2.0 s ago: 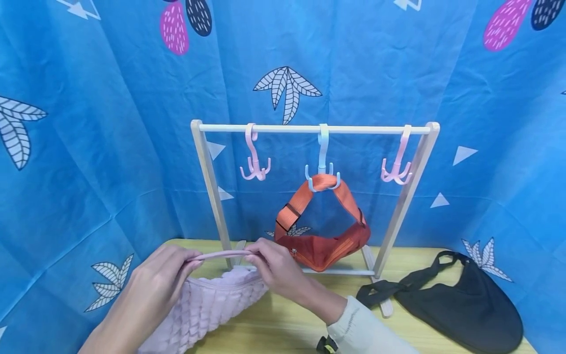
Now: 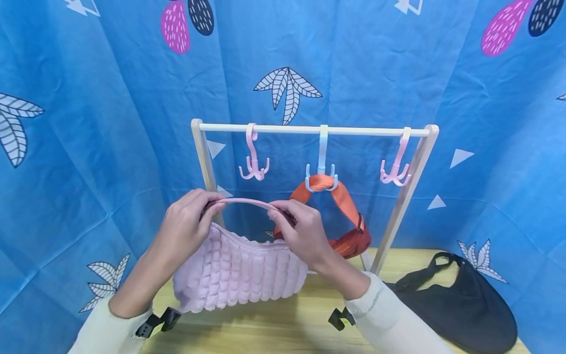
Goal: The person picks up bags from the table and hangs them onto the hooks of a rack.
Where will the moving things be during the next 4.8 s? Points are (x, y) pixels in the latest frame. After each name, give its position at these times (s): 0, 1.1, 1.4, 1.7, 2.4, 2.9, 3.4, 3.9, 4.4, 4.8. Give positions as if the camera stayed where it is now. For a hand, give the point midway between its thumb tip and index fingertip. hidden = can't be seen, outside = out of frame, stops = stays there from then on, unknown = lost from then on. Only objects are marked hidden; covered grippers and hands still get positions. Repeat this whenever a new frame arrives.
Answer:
lilac quilted handbag: (239, 270) (245, 253) (245, 250) (246, 247) (245, 242) (244, 245) (244, 250) (244, 253) (245, 256) (246, 258)
left hand: (218, 204) (224, 178) (224, 171) (224, 167) (226, 161) (226, 161) (225, 168) (225, 173) (223, 178) (225, 183)
right hand: (264, 212) (269, 183) (269, 175) (269, 171) (270, 165) (270, 169) (269, 174) (266, 178) (265, 184) (266, 188)

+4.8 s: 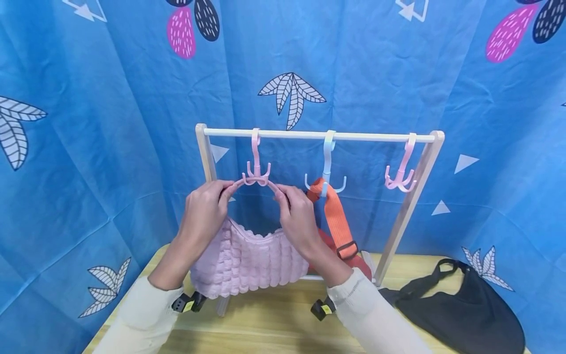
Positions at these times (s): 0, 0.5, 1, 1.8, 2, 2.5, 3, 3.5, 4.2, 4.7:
left hand: (229, 186) (227, 188) (220, 195) (215, 205) (213, 207) (209, 212) (207, 216) (212, 223) (232, 235) (247, 241)
right hand: (270, 191) (273, 199) (276, 205) (276, 215) (277, 216) (280, 221) (284, 230) (288, 240) (293, 250) (298, 265)

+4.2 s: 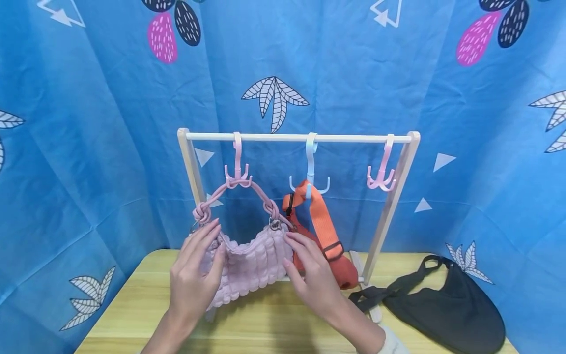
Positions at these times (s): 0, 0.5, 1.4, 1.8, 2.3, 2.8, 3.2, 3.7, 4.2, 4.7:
left hand: (217, 237) (232, 243) (252, 253) (263, 260) (279, 268) (300, 278) (319, 286) (340, 297) (354, 302) (373, 309)
right hand: (279, 251) (283, 266) (305, 283) (315, 293) (334, 292) (357, 293) (370, 290) (379, 287) (384, 283) (391, 281)

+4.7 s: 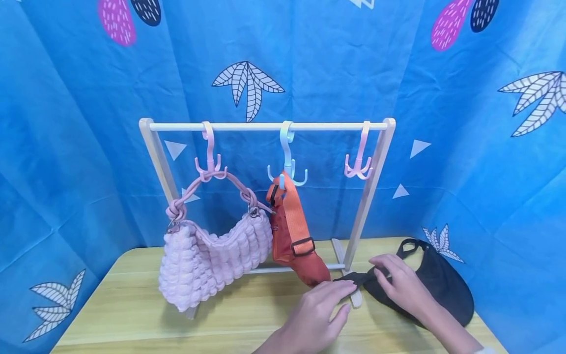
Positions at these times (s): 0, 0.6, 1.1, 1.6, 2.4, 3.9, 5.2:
black shoulder bag: (433, 287) (433, 287) (433, 287) (426, 289) (425, 291) (426, 292) (421, 300)
left hand: (351, 298) (361, 291) (361, 286) (361, 283) (357, 283) (377, 280) (369, 281)
right hand: (370, 268) (376, 267) (379, 266) (377, 267) (383, 272) (388, 267) (391, 263)

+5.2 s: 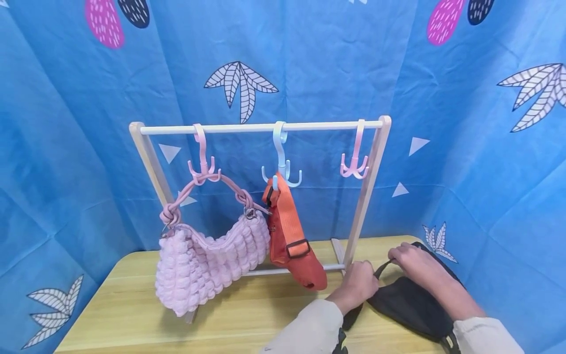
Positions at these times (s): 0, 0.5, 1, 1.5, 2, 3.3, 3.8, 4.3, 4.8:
black shoulder bag: (419, 302) (417, 308) (419, 315) (412, 318) (409, 323) (403, 324) (391, 312) (384, 301) (377, 297)
left hand: (369, 280) (370, 275) (371, 278) (372, 274) (372, 269) (379, 254) (383, 251) (376, 239) (371, 227)
right hand: (390, 263) (392, 258) (397, 254) (399, 254) (398, 254) (393, 245) (394, 238) (392, 231) (393, 222)

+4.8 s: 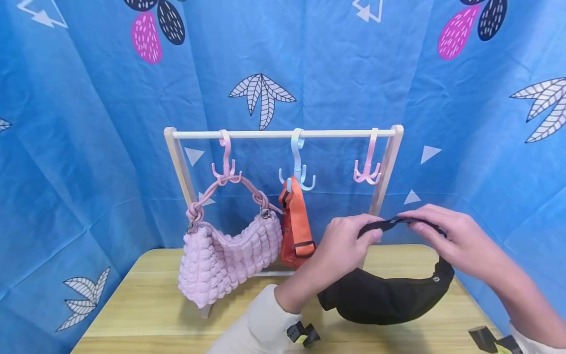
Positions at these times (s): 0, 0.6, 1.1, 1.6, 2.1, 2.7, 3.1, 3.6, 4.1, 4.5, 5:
black shoulder bag: (386, 296) (384, 290) (383, 282) (376, 271) (376, 264) (373, 253) (369, 249) (367, 246) (364, 255) (362, 262) (362, 265)
left hand: (382, 229) (369, 215) (363, 207) (356, 193) (352, 185) (348, 170) (346, 164) (346, 162) (344, 172) (344, 177) (345, 183)
right hand: (403, 225) (404, 214) (399, 203) (394, 191) (392, 182) (392, 172) (392, 167) (390, 167) (388, 176) (386, 185) (385, 193)

